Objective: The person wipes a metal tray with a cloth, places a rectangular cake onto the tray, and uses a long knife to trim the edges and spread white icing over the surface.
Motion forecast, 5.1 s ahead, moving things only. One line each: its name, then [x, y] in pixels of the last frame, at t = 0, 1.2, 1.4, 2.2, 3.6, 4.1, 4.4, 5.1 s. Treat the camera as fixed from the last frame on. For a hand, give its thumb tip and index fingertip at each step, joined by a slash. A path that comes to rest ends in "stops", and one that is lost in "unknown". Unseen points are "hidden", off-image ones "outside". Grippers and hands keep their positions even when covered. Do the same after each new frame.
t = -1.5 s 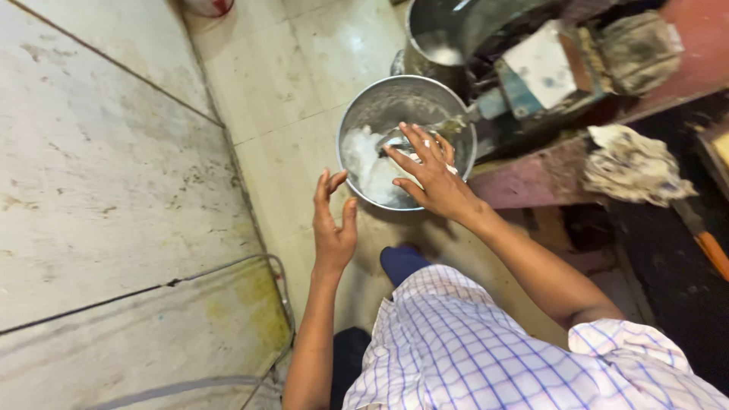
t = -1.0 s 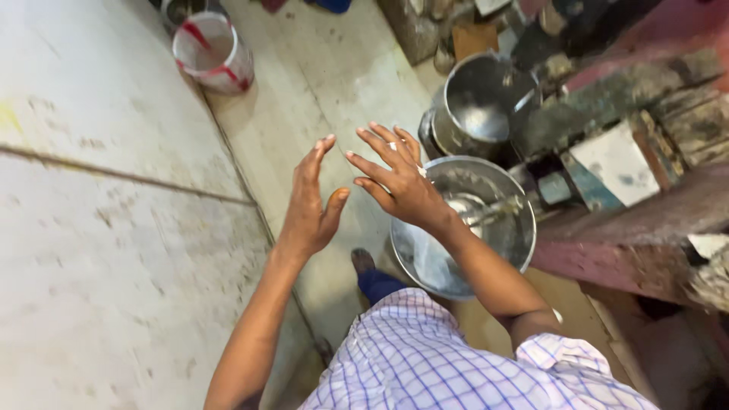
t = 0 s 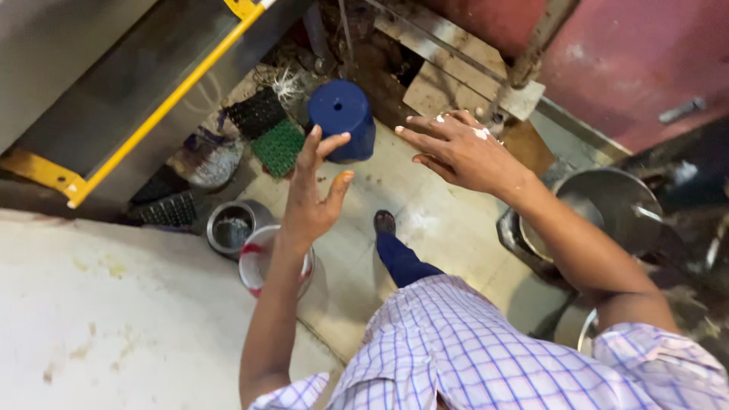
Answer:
left hand: [350, 176]/[313, 130] outside outside [318, 3]/outside [468, 34]/outside [524, 17]/outside [508, 15]/outside [433, 147]/[431, 115]
right hand: [415, 164]/[397, 131] outside outside outside [621, 145]/[703, 123] [647, 136]/[692, 145] [664, 146]/[657, 135] [728, 126]/[685, 99]

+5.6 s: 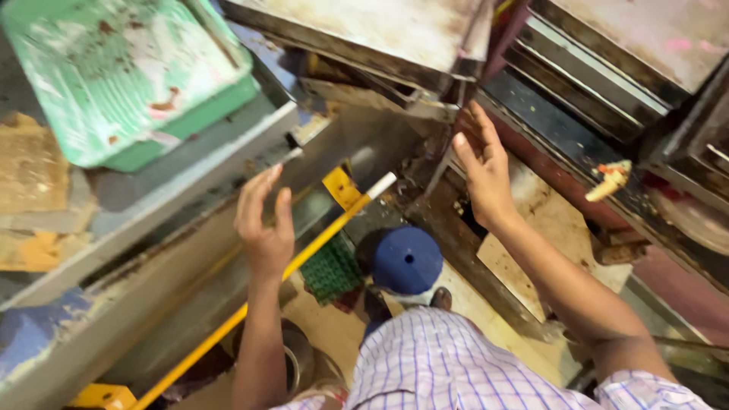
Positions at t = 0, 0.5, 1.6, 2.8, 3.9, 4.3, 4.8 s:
left hand: [285, 188]/[277, 166] [324, 126]/[315, 99] [456, 19]/outside [206, 122]/[147, 78] [345, 219]/[309, 187] [400, 242]/[359, 211] [379, 259]/[341, 233]
right hand: [455, 139]/[469, 106] [483, 78]/[562, 54] [573, 53]/[645, 19] outside outside outside outside

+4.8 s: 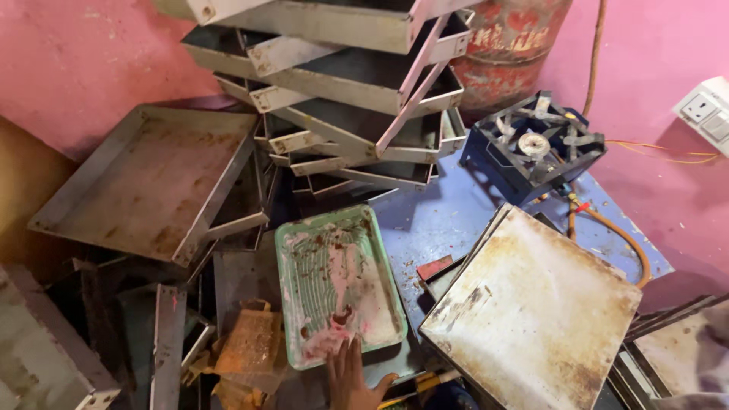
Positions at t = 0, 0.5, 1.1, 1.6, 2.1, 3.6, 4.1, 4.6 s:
shiny rectangular metal tray: hidden [481, 99] [331, 121] [391, 142] [526, 216] outside outside outside
left hand: [394, 377]/[355, 339] [360, 404]/[320, 375] [234, 181]/[242, 158] [313, 161]/[301, 128] [431, 223]/[425, 185] outside outside outside
right hand: [522, 27]/outside [623, 95]/[590, 76] [479, 81]/[464, 82] [538, 172]/[512, 163] [681, 335]/[651, 301] outside outside outside

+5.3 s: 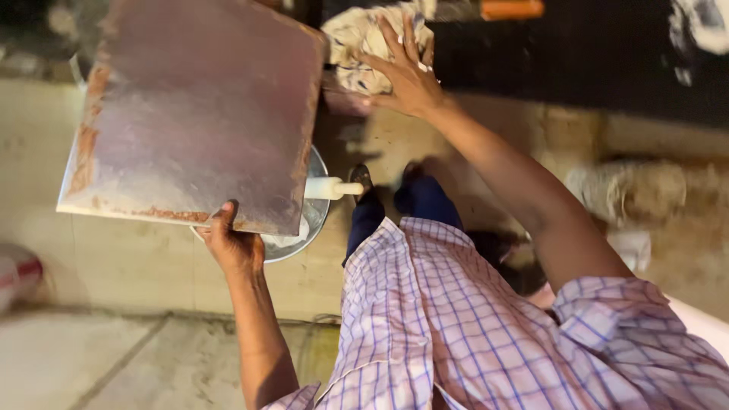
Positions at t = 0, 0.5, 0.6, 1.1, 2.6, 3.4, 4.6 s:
shiny rectangular metal tray: [199, 114] [293, 150] [298, 139] [288, 143] [281, 148] [286, 134] [261, 133]
crumpled beige cloth: [367, 48] [281, 145] [264, 161] [206, 178] [264, 47] [312, 182] [349, 140]
left hand: [230, 207]/[208, 189] [277, 214]/[264, 207] [282, 209]/[269, 206] [280, 202]/[262, 210] [262, 197]/[255, 198] [247, 191]/[247, 188] [230, 194]/[231, 194]
right hand: [375, 102]/[366, 57] [309, 182]/[284, 154] [288, 204]/[257, 186] [229, 213]/[196, 208] [272, 86]/[250, 59] [348, 215]/[318, 201] [338, 182]/[326, 152]

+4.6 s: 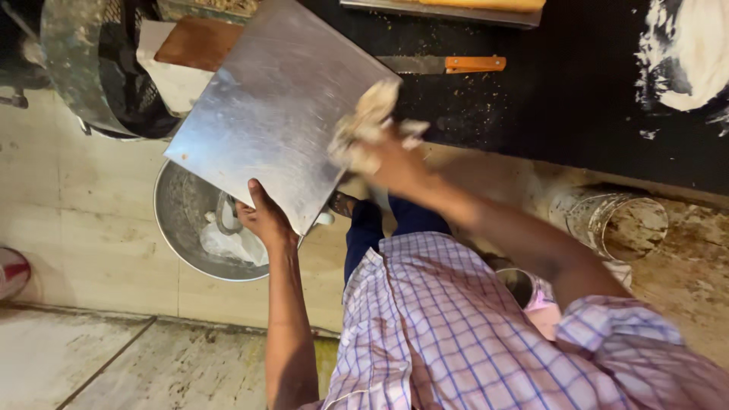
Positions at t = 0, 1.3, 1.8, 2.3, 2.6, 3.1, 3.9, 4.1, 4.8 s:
shiny rectangular metal tray: [282, 120] [628, 99] [650, 108] [656, 118] [697, 109] [715, 77] outside stops
crumpled beige cloth: [370, 128] hidden hidden [697, 93] stops
rectangular yellow sponge cake: [478, 5] [478, 5] [478, 5] [478, 5] [478, 5] [478, 5] outside outside outside
left hand: [251, 181]/[249, 183] [366, 148]/[352, 134] [393, 149]/[377, 133] [495, 153]/[473, 151] [540, 140]/[513, 130] [525, 111]/[497, 98] outside outside outside
right hand: [361, 169]/[350, 138] [607, 112]/[583, 98] [604, 99]/[588, 88] [661, 117]/[650, 126] [681, 128]/[691, 119] [654, 88]/[682, 75] outside outside outside

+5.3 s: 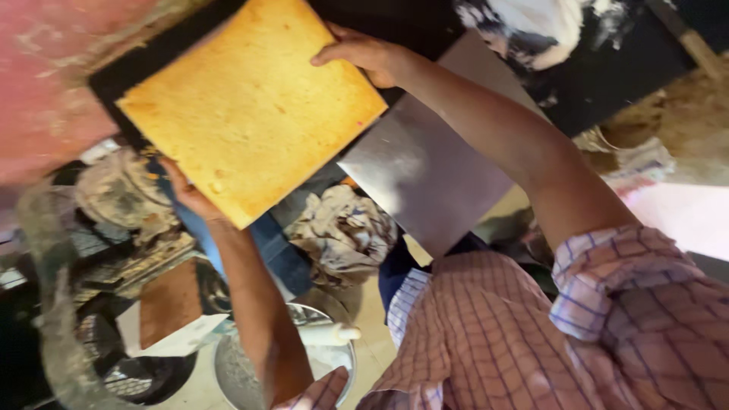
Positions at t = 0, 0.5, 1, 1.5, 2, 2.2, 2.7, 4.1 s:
shiny rectangular metal tray: [444, 148] [444, 148] [444, 148] [409, 200] [404, 198] [414, 207] [322, 182] [260, 128]
rectangular yellow sponge cake: [253, 108] [401, 155] [388, 160] [383, 167] [384, 167] [394, 178] [316, 154] [263, 115]
left hand: [160, 158]/[174, 123] [323, 226]/[334, 197] [328, 218]/[340, 195] [314, 239]/[305, 220] [338, 247]/[344, 232] [336, 249]/[349, 233] [274, 246]/[291, 225] [240, 200]/[285, 175]
right hand: [311, 59]/[302, 26] [476, 120]/[457, 82] [447, 133]/[435, 92] [453, 134]/[458, 102] [484, 121]/[481, 124] [494, 117]/[470, 134] [417, 62]/[387, 96] [327, 5]/[328, 24]

